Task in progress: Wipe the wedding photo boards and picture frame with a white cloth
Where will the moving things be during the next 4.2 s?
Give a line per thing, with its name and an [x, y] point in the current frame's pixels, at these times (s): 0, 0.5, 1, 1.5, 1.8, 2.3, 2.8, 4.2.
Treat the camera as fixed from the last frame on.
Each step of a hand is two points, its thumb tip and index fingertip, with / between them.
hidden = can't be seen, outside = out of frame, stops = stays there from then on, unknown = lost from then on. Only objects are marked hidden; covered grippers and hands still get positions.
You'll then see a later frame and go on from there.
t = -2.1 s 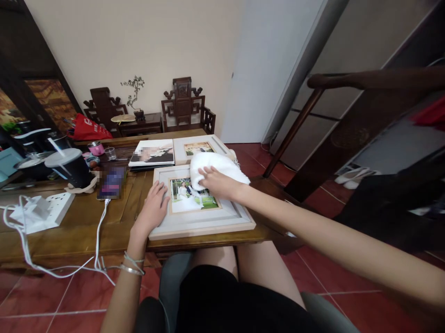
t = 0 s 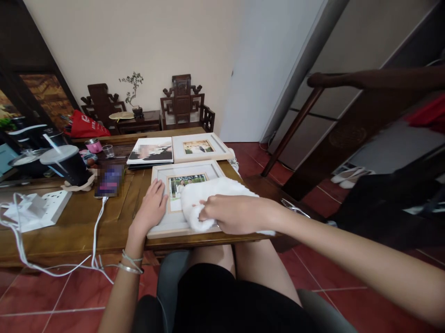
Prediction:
white fluffy cloth: [212, 198] [197, 164] [198, 202] [185, 174] [189, 192] [178, 170] [180, 171] [220, 206]
left hand: [167, 195]/[166, 184] [168, 195]/[167, 185] [166, 195]/[166, 185] [163, 190]/[164, 178] [168, 189]/[165, 178] [164, 184]/[154, 166] [163, 185]/[153, 168] [167, 190]/[167, 184]
right hand: [219, 220]/[203, 228] [193, 183]/[179, 178] [203, 226]/[193, 232] [183, 193]/[174, 193] [198, 209]/[183, 216] [166, 186]/[160, 186] [170, 186]/[165, 187] [218, 234]/[216, 241]

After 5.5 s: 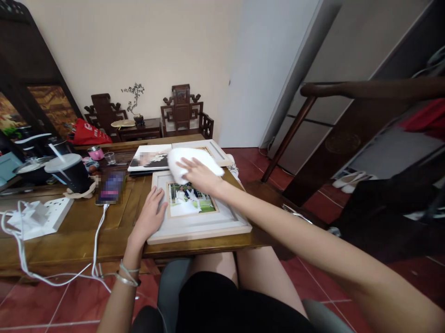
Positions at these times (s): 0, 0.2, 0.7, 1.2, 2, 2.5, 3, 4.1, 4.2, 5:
white fluffy cloth: [192, 162] [176, 169] [220, 166] [240, 214] [228, 203] [216, 174] [224, 203] [218, 203] [215, 195] [212, 205]
right hand: [193, 178]/[183, 179] [175, 183]/[169, 186] [224, 177]/[218, 183] [276, 224]/[257, 235] [235, 223]/[226, 229] [213, 191]/[202, 189] [231, 223]/[217, 230] [221, 224]/[210, 229] [212, 213]/[198, 212] [215, 226]/[205, 233]

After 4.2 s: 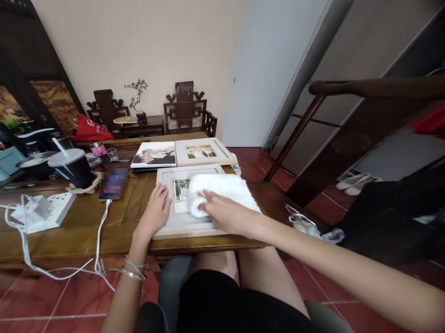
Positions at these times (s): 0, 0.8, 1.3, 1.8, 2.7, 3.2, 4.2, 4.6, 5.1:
white fluffy cloth: [220, 193] [216, 203] [202, 178] [204, 204] [199, 206] [186, 177] [235, 202] [208, 206] [249, 186]
left hand: [171, 199]/[171, 189] [170, 200]/[170, 189] [170, 200]/[170, 189] [169, 199]/[171, 189] [168, 200]/[171, 190] [169, 193]/[166, 177] [168, 198]/[171, 189] stops
right hand: [217, 212]/[202, 210] [220, 224]/[209, 232] [199, 193]/[187, 193] [209, 225]/[192, 228] [211, 229]/[195, 237] [180, 194]/[172, 193] [244, 221]/[225, 229] [215, 228]/[205, 235] [243, 200]/[236, 207]

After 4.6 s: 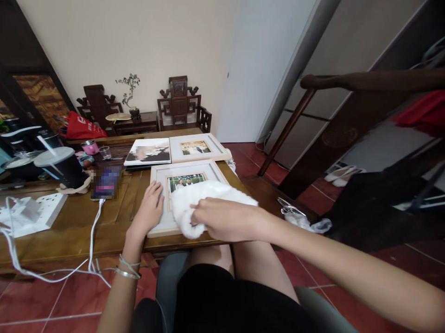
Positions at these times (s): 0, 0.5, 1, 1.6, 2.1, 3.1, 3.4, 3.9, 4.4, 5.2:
white fluffy cloth: [202, 202] [243, 180] [183, 162] [218, 160] [235, 213] [222, 202] [213, 170] [221, 195] [208, 165] [205, 181]
right hand: [209, 223]/[199, 231] [237, 194]/[230, 201] [186, 175]/[175, 178] [222, 170]/[215, 177] [269, 228]/[246, 236] [231, 220]/[221, 228] [210, 185]/[199, 185] [225, 214]/[217, 222] [206, 182]/[193, 180] [204, 200]/[189, 200]

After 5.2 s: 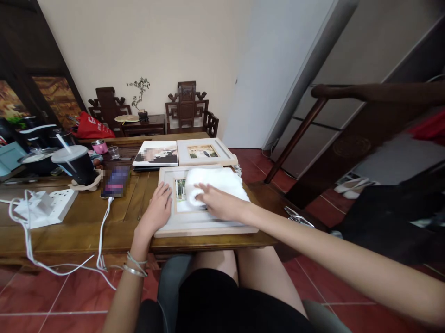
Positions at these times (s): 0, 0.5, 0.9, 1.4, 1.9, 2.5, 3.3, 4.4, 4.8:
white fluffy cloth: [215, 185] [216, 191] [206, 189] [203, 190] [193, 174] [193, 194] [203, 208] [262, 200] [231, 165]
left hand: [172, 198]/[176, 191] [171, 198]/[175, 190] [172, 198]/[176, 190] [171, 197]/[174, 188] [172, 192]/[172, 179] [166, 184]/[169, 176] [170, 195]/[176, 188] stops
right hand: [213, 204]/[197, 202] [215, 210]/[203, 212] [204, 209]/[188, 205] [200, 208]/[188, 209] [185, 191]/[177, 189] [192, 215]/[181, 218] [200, 233]/[194, 239] [269, 221]/[256, 230] [229, 180]/[218, 182]

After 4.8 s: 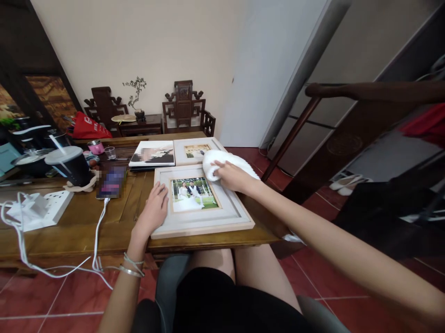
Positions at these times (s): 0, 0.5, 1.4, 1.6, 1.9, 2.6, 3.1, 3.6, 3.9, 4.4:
white fluffy cloth: [225, 165] [185, 166] [244, 211] [227, 182] [223, 168] [218, 167] [233, 203] [213, 166] [224, 191] [210, 174]
right hand: [223, 179]/[213, 181] [185, 179]/[179, 180] [270, 229]/[250, 234] [240, 194]/[227, 200] [230, 182]/[220, 186] [221, 181]/[212, 182] [239, 222]/[231, 230] [210, 182]/[199, 179] [223, 210]/[214, 214] [207, 191]/[193, 187]

